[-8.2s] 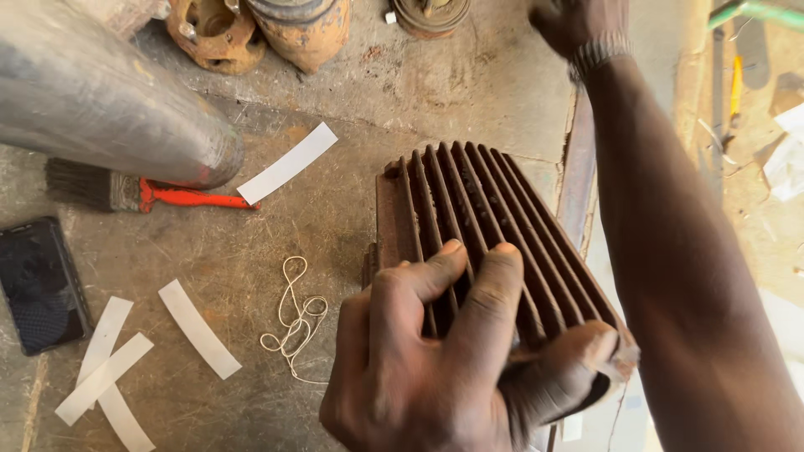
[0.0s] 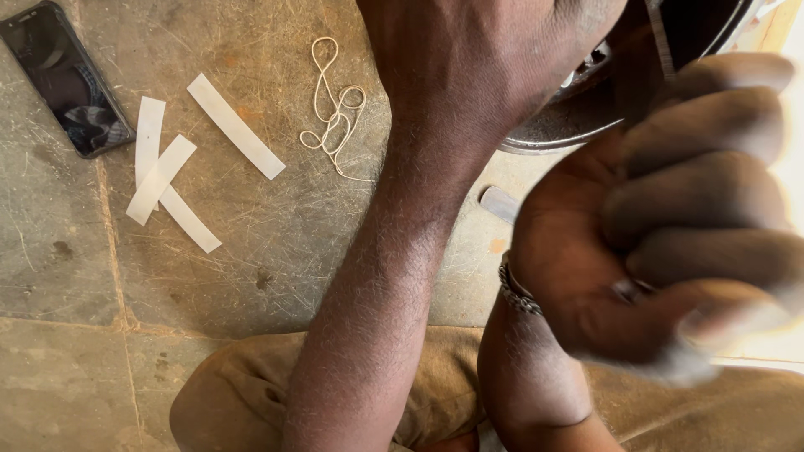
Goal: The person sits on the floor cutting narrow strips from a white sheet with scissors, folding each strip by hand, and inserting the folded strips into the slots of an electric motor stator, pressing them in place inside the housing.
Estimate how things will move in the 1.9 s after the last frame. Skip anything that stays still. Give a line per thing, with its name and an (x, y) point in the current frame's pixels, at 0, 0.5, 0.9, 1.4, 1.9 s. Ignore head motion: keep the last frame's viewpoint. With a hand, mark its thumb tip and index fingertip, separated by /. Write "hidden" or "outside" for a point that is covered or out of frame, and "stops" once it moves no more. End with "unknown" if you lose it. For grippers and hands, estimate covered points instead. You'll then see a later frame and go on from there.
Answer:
rusty finned motor stator housing: hidden hidden hidden (550, 16) (485, 67)
right hand: (757, 312)/(637, 260) (735, 128)/(723, 92) (801, 84)/outside outside outside

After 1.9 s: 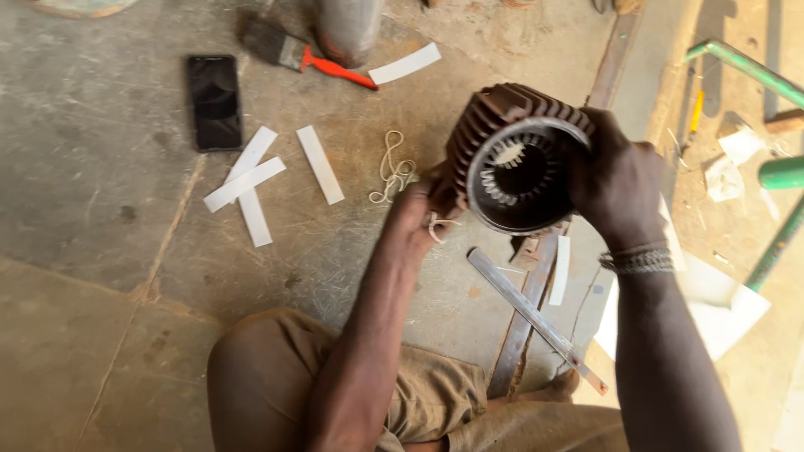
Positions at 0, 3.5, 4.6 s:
rusty finned motor stator housing: (518, 161) hidden (604, 203)
flat dark metal blade: hidden (668, 238) (666, 288)
right hand: (567, 140)/(581, 115) (718, 250)/(702, 257) (669, 313)/(669, 305)

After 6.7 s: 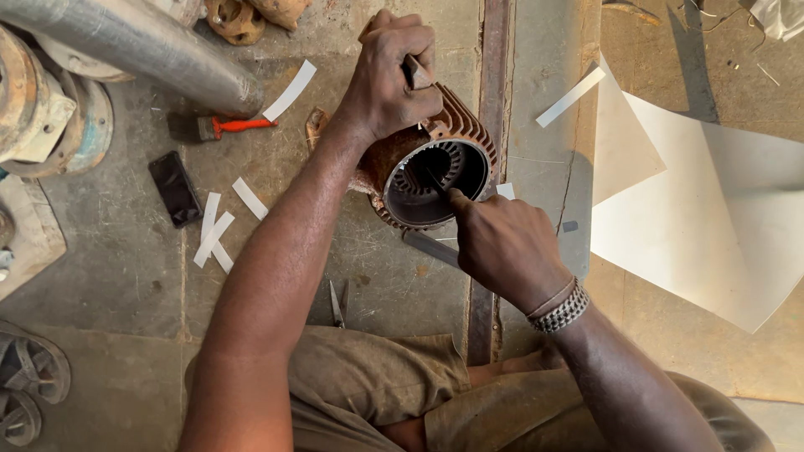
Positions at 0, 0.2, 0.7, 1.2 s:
flat dark metal blade: (440, 186) (432, 197) (426, 198) hidden
right hand: (466, 210)/(450, 195) (467, 226)/(444, 203) (455, 214)/(441, 198) (430, 204)/(435, 205)

